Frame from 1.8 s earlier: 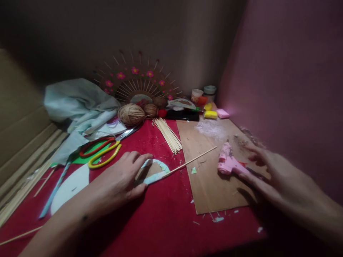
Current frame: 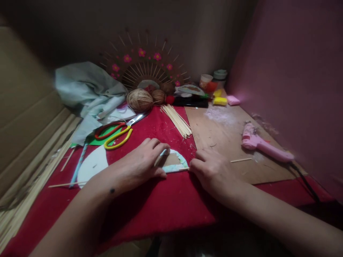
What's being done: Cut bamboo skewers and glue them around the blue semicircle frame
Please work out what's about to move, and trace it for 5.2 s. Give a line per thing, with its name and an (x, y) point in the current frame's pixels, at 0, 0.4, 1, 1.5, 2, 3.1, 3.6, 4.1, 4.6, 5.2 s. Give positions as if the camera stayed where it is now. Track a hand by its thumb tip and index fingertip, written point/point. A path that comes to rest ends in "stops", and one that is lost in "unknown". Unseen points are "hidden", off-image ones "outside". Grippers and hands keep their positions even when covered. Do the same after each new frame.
left hand: (167, 172)/(169, 152) (181, 165)/(169, 152) (182, 165)/(169, 155) (179, 168)/(172, 149) (161, 169)/(168, 149) (142, 128)/(142, 125) (129, 162)/(130, 158) (141, 171)/(142, 173) stops
right hand: (192, 164)/(194, 171) (192, 164)/(193, 169) (188, 166)/(193, 169) (190, 163)/(192, 166) (224, 128)/(223, 134) (254, 149)/(252, 146) (212, 169)/(207, 168) (192, 163)/(194, 170) (194, 163)/(194, 171) (192, 162)/(190, 168)

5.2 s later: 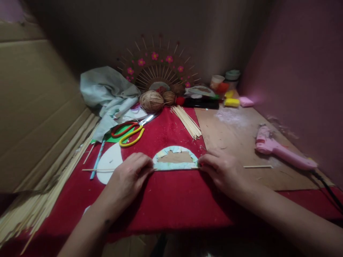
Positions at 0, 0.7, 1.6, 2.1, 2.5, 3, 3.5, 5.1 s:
pink hot glue gun: (278, 149) (278, 149) (278, 149) (278, 149) (278, 149) (278, 149) (278, 149) (273, 144)
bamboo skewer: hidden hidden hidden hidden (187, 116) (189, 111) (167, 108) (159, 122)
left hand: (153, 168)/(151, 171) (154, 168)/(151, 171) (157, 157)/(158, 160) (172, 133)/(172, 136) (169, 133)/(170, 135) (171, 130)/(173, 132) (177, 124)/(175, 120) (172, 123)/(174, 123)
right hand: (203, 163)/(200, 169) (201, 167)/(203, 170) (208, 147)/(204, 151) (196, 135)/(193, 138) (204, 128)/(200, 132) (208, 117)/(206, 120) (199, 114)/(199, 116) (278, 151)/(265, 131)

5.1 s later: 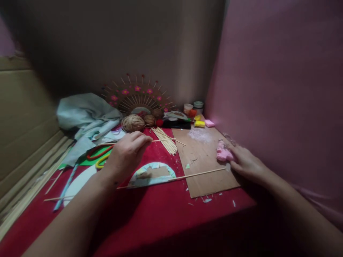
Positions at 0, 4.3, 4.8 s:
bamboo skewer: (139, 142) (99, 176) (99, 178)
left hand: (150, 143)/(152, 143) (106, 180)/(107, 185) (108, 181)/(111, 186)

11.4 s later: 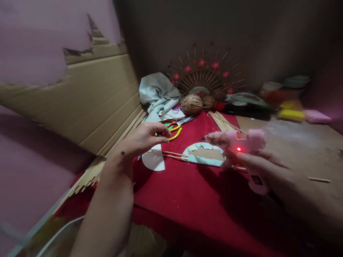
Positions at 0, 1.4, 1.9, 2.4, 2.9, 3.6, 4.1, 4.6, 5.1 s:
pink hot glue gun: (242, 146) (206, 139) (209, 138) stops
bamboo skewer: (162, 152) (159, 144) (160, 144) (160, 144) (165, 145) (156, 145) (157, 147) (158, 147) (160, 147)
left hand: (170, 140)/(171, 140) (182, 152)/(179, 155) (184, 152)/(180, 155) (184, 153)/(181, 156) (174, 142)/(171, 144) (179, 156)/(181, 154) (180, 156)/(181, 158) (177, 158)/(186, 154) (180, 164)/(188, 152)
right hand: (230, 151)/(225, 164) (200, 143)/(199, 155) (203, 141)/(201, 153) stops

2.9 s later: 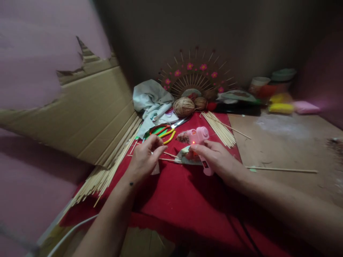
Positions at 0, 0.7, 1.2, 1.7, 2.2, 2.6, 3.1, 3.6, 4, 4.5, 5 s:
pink hot glue gun: (197, 141) (197, 141) (196, 141) (197, 141) (197, 140) (197, 140) (197, 141) (202, 140) (250, 119) (296, 106) (295, 104)
bamboo skewer: (157, 150) (149, 151) (150, 153) (151, 153) (152, 153) (153, 153) (152, 153) (151, 154) (157, 146) stops
left hand: (166, 147)/(163, 149) (173, 159)/(174, 158) (174, 159)/(175, 161) (171, 162)/(179, 157) (173, 167)/(181, 155) (174, 168)/(182, 159) (176, 168)/(182, 159) (169, 166)/(177, 150) (159, 138)/(163, 135) (210, 124)/(213, 126) (230, 116)/(225, 121)
right hand: (190, 144)/(189, 156) (189, 145)/(190, 155) (190, 146)/(191, 155) (190, 145)/(191, 155) (191, 145)/(191, 155) (191, 145)/(192, 155) (191, 145)/(193, 156) (195, 144)/(195, 155) (243, 120)/(233, 127) (289, 105)/(272, 110) (291, 104)/(271, 110)

